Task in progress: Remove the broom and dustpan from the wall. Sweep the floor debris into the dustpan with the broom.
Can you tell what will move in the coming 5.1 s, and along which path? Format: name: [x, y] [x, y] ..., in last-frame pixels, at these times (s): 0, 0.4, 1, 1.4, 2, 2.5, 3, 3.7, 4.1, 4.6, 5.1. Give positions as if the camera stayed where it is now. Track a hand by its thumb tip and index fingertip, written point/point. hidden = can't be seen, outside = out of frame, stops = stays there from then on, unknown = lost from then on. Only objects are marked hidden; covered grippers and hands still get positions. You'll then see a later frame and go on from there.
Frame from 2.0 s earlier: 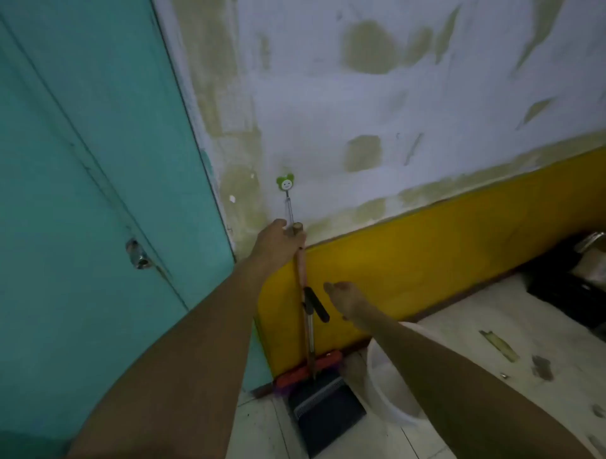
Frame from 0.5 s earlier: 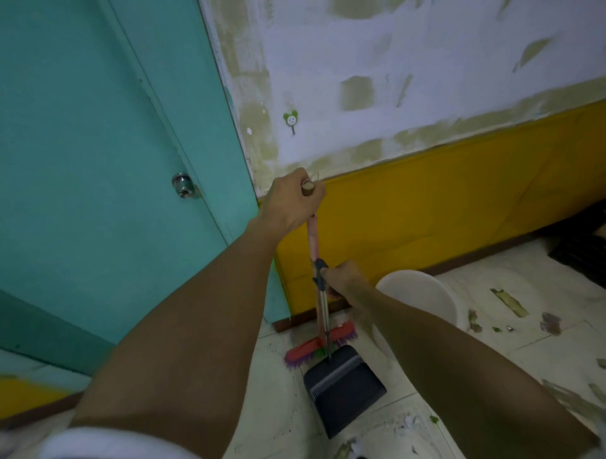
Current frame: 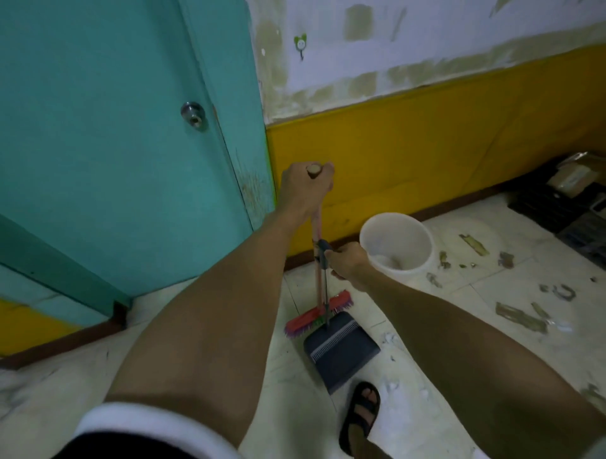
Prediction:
red broom with pink handle: [318, 313] [330, 433] outside outside [332, 440] [366, 448] [396, 434] [380, 363] [386, 402] [435, 458] [472, 322]
dark long-handled dustpan: [340, 347] [355, 454] outside outside outside outside outside outside outside outside [427, 426]
left hand: [329, 161]/[325, 188] [336, 249]/[334, 280] [338, 315]/[344, 343] [353, 307]/[358, 336] [319, 295]/[326, 323] [373, 314]/[380, 352] [436, 399]/[409, 362] outside outside outside [451, 370]/[429, 362]
right hand: [321, 247]/[328, 263] [330, 338]/[337, 354] [346, 403]/[351, 425] [355, 401]/[359, 424] [333, 445]/outside [373, 385]/[351, 412] [407, 359]/[416, 360] [412, 449]/[413, 442] outside outside [530, 409]/[528, 410]

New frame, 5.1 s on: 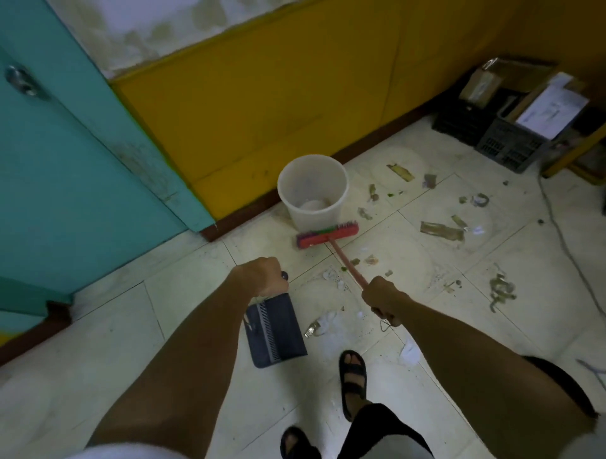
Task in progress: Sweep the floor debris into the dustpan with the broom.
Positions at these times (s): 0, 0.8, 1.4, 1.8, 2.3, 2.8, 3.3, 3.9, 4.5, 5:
red broom with pink handle: [328, 236] [358, 282] [312, 308] [343, 310] [398, 307] [389, 262] [429, 267] [419, 293] [486, 294] [516, 312]
dark long-handled dustpan: [275, 329] [295, 316] [290, 334] [321, 329] [342, 338] [367, 348] [423, 308] [428, 317] [471, 309] [523, 324]
left hand: [284, 279]/[272, 277] [304, 255]/[293, 260] [296, 269]/[281, 274] [328, 262]/[308, 260] [347, 271]/[332, 273] [379, 276]/[359, 269] [431, 243]/[423, 246] [448, 238]/[443, 245] [482, 237]/[471, 237] [529, 237]/[527, 243]
right hand: [371, 296]/[375, 298] [436, 337]/[441, 331] [404, 319]/[404, 316] [439, 298]/[441, 296] [514, 280]/[520, 278] [489, 314]/[489, 309] [543, 330]/[540, 327] [561, 301]/[555, 294] [590, 259]/[590, 257] outside

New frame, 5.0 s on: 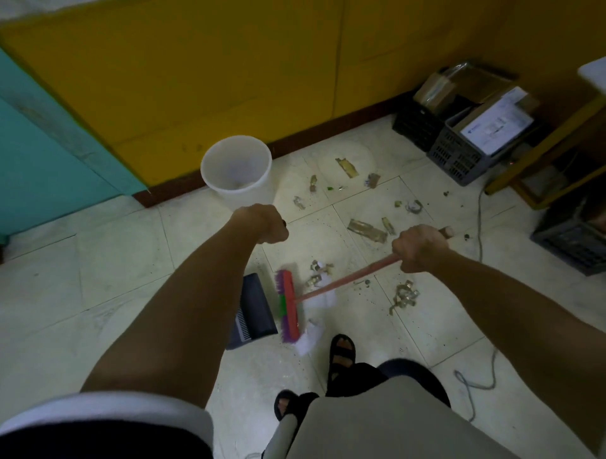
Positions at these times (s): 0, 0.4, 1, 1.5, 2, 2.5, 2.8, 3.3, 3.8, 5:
red broom with pink handle: [288, 304] [281, 366] [344, 291] [323, 248] [334, 142] [339, 108] [317, 109] [333, 145] [361, 132] [374, 132]
dark long-handled dustpan: [252, 311] [249, 326] [279, 289] [262, 272] [283, 209] [305, 152] [291, 125] [300, 140] [326, 146] [327, 111]
left hand: [275, 233]/[268, 238] [276, 258]/[264, 256] [284, 230]/[273, 232] [262, 202]/[258, 201] [284, 146]/[276, 151] [307, 104]/[300, 109] [291, 88]/[285, 92] [295, 91]/[284, 97] [321, 92]/[318, 88] [322, 84]/[320, 78]
right hand: [403, 259]/[405, 254] [379, 292]/[381, 284] [423, 230]/[422, 221] [427, 206]/[448, 194] [399, 204]/[409, 214] [378, 166]/[384, 171] [351, 154]/[355, 159] [382, 188]/[385, 191] [412, 191]/[416, 193] [386, 177]/[389, 177]

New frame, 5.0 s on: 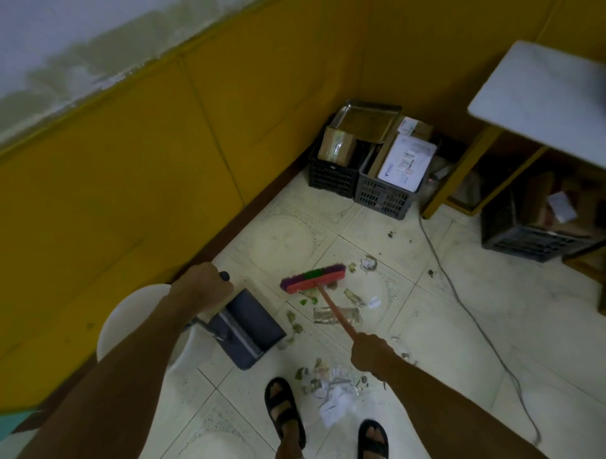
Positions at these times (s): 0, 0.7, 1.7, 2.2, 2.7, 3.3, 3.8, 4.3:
red broom with pink handle: [314, 278] [377, 280] [420, 258] [389, 368] [490, 350] [501, 412] outside [391, 403]
dark long-handled dustpan: [246, 328] [309, 370] [374, 312] [323, 419] [379, 426] [389, 416] outside outside
tangled curly tape scrap: [413, 381] [413, 381] [413, 381] [413, 381] [413, 381] [413, 381] [367, 396] [376, 409]
small shiny tape loop: [368, 263] [368, 263] [402, 264] hidden hidden hidden hidden hidden
left hand: [222, 284]/[215, 290] [291, 306]/[282, 312] [355, 271]/[352, 274] [313, 359]/[305, 368] [363, 355]/[359, 362] [359, 351]/[358, 359] [255, 404]/[240, 422] [249, 408]/[236, 424]
right hand: [360, 348]/[360, 334] [441, 382]/[443, 372] [431, 327]/[432, 330] outside [477, 440]/[480, 446] outside outside outside

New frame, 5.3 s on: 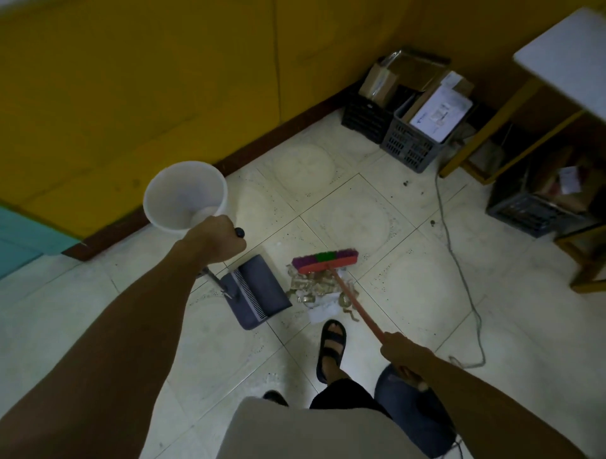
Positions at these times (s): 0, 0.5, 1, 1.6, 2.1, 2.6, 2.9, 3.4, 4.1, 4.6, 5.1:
red broom with pink handle: [332, 225] [308, 230] [280, 240] [301, 311] [375, 264] [373, 297] [353, 328] [426, 340] [386, 318] [322, 313] [327, 260]
dark long-handled dustpan: [255, 292] [251, 318] [259, 309] [244, 377] [283, 362] [273, 354] [247, 372] [257, 349] [263, 313] [223, 309] [242, 302]
left hand: [235, 239]/[228, 245] [232, 262]/[221, 268] [236, 267]/[227, 269] [234, 326]/[223, 324] [268, 311]/[258, 315] [261, 309]/[251, 312] [245, 317]/[234, 320] [247, 313]/[239, 312] [250, 291]/[244, 289] [221, 293]/[215, 287] [239, 288]/[232, 283]

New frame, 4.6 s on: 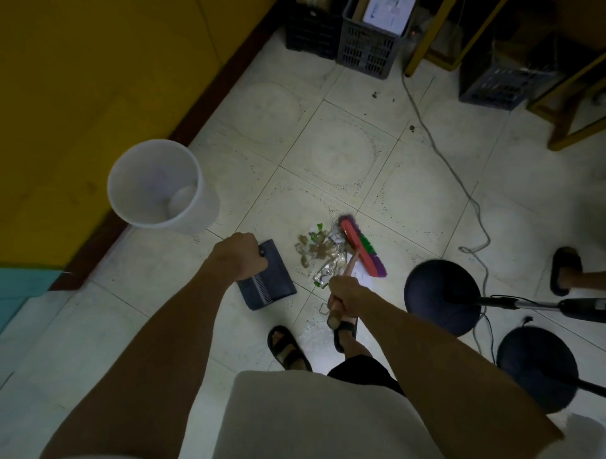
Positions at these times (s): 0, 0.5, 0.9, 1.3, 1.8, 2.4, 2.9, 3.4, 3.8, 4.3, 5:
red broom with pink handle: [363, 247] [343, 195] [349, 228] [359, 221] [401, 229] [330, 255] [332, 273] [356, 234] [311, 262] [266, 296] [323, 258]
dark long-handled dustpan: [267, 278] [282, 265] [298, 260] [306, 264] [313, 267] [286, 291] [314, 305] [311, 336] [281, 330] [274, 338] [276, 356]
crumpled white tissue: [376, 266] [376, 266] [376, 266] [376, 266] [376, 266] [335, 295] [317, 294] [311, 293] stops
left hand: [257, 264]/[250, 260] [273, 253]/[265, 250] [289, 240]/[282, 242] [289, 253]/[283, 251] [291, 262]/[286, 261] [292, 265]/[283, 267] [303, 281]/[297, 284] [282, 311]/[276, 315] [252, 301]/[244, 308] [258, 297]/[253, 306] [232, 340]/[226, 349]
right hand: [334, 286]/[332, 294] [374, 275]/[374, 279] [431, 321]/[427, 319] [449, 323]/[450, 336] [413, 309]/[413, 314] [341, 337]/[346, 334] [384, 366]/[383, 379] [413, 325]/[414, 338] [364, 331]/[366, 341] [336, 365]/[342, 380] [395, 328]/[393, 336]

